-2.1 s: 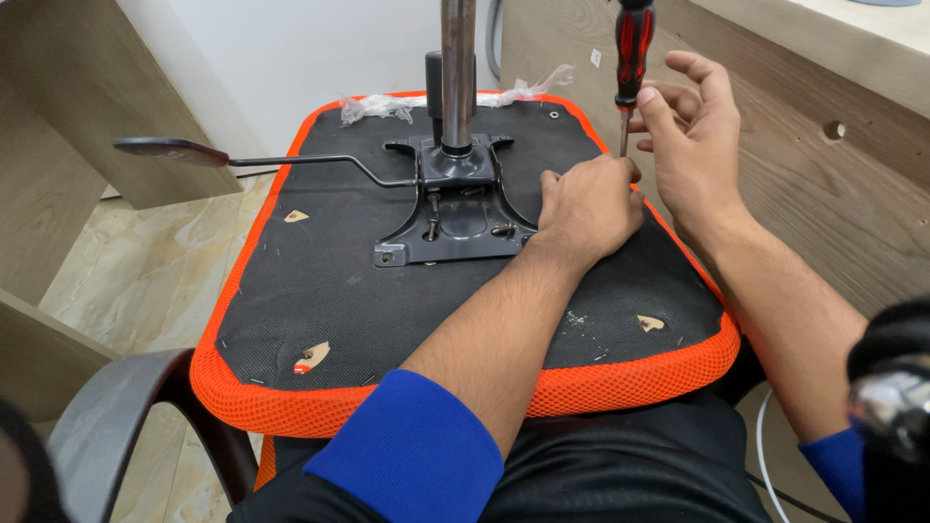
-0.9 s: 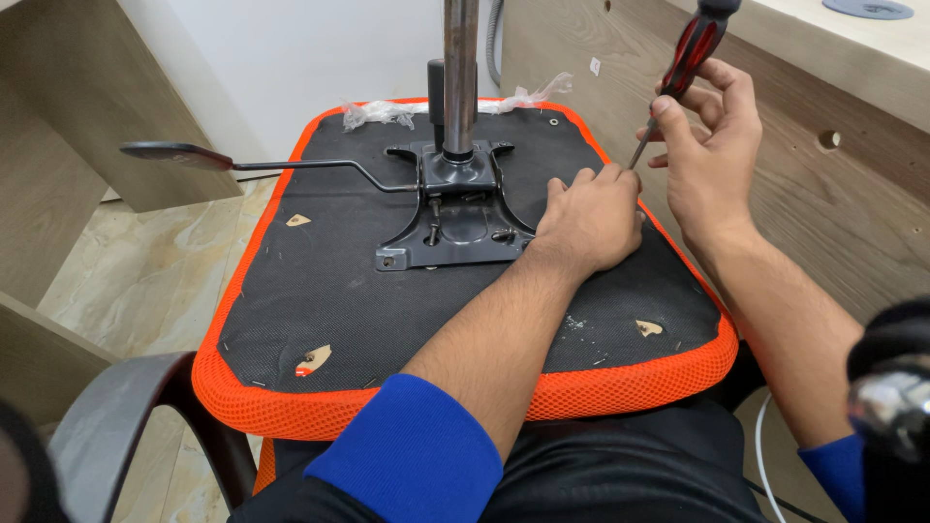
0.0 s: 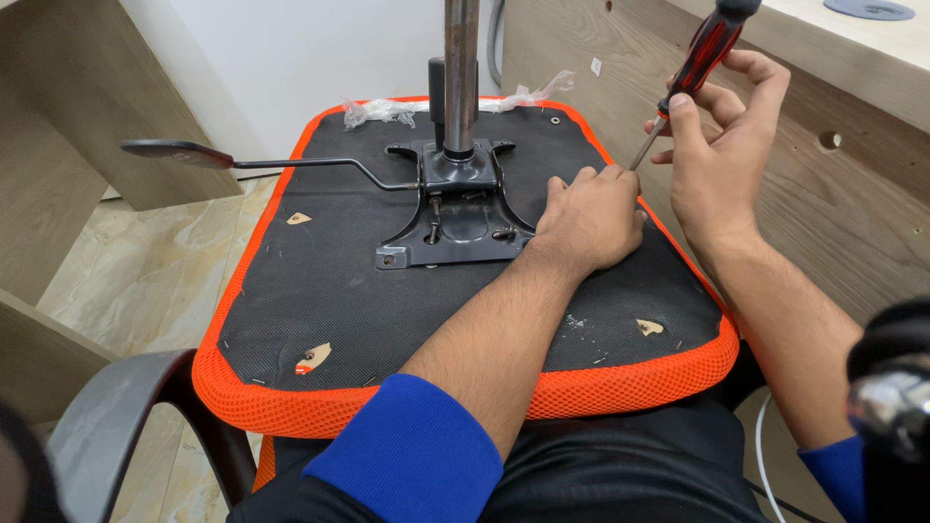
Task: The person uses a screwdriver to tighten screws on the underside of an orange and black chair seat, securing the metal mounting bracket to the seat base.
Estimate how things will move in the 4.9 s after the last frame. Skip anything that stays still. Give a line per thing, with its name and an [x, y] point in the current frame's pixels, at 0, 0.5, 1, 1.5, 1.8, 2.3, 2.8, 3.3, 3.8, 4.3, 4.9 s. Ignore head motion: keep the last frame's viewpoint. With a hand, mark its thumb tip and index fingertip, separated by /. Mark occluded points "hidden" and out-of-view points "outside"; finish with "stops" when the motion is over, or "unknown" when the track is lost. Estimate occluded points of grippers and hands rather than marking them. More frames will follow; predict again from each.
red and black screwdriver: [692, 78] [690, 75] [687, 74] [683, 74] [682, 75] [679, 76] [682, 77] [686, 77] [664, 76] [655, 77] [665, 78]
right hand: [680, 105]/[726, 64] [683, 96]/[730, 64] [679, 96]/[723, 61] [675, 99]/[716, 66] [669, 95]/[711, 65] [665, 102]/[707, 72] [664, 105]/[706, 67] [665, 104]/[714, 69] [653, 103]/[687, 82] stops

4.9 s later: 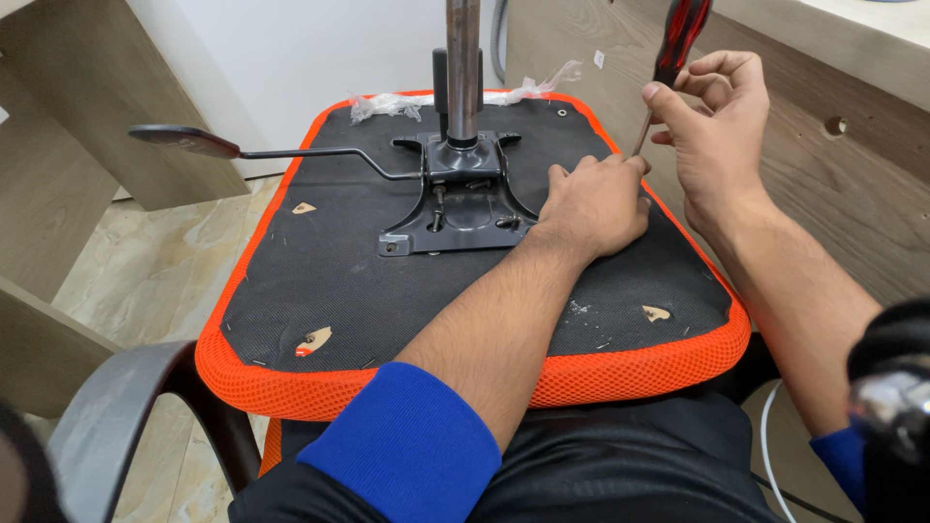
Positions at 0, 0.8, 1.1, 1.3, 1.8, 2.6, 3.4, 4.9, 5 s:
right hand: [652, 89]/[696, 68] [665, 82]/[688, 71] [672, 81]/[701, 71] [674, 81]/[698, 72] [657, 78]/[681, 66] [671, 84]/[693, 53] [662, 87]/[687, 58] stops

